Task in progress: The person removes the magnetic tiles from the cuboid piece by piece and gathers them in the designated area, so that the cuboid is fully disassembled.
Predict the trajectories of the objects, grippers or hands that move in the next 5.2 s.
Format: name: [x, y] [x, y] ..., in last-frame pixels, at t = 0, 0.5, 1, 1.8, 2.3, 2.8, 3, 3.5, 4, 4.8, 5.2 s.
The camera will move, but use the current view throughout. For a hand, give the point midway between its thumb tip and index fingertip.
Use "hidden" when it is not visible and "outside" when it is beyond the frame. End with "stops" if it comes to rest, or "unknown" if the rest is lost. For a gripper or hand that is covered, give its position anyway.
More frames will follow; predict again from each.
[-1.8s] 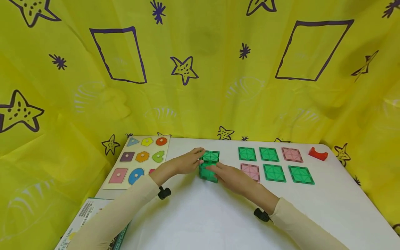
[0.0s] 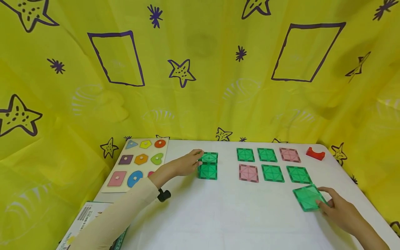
green square magnetic tile: [209, 158] [209, 158] [209, 158] [209, 158] [208, 157] [208, 157] [208, 157] [210, 154] [210, 154] [221, 150] [243, 155]

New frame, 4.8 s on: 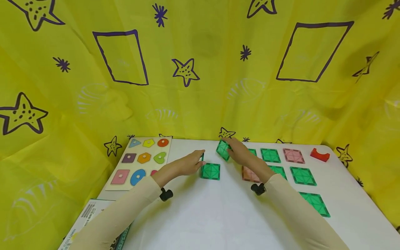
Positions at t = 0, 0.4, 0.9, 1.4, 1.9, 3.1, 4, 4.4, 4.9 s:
green square magnetic tile: [224, 150] [247, 155] [278, 178] [289, 196] stops
right hand: [228, 145] [251, 151] [283, 173] [295, 189] [294, 197] [263, 179] [214, 170] stops

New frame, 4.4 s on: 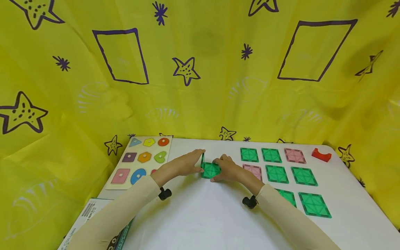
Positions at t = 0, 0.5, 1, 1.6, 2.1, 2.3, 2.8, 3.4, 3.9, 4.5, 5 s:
green square magnetic tile: [211, 170] [212, 171] [215, 177] [228, 185] [254, 193] [258, 196] stops
right hand: [215, 172] [216, 173] [219, 179] [231, 185] [255, 193] [259, 197] [257, 203] [245, 187] [216, 167] [204, 170] [205, 170]

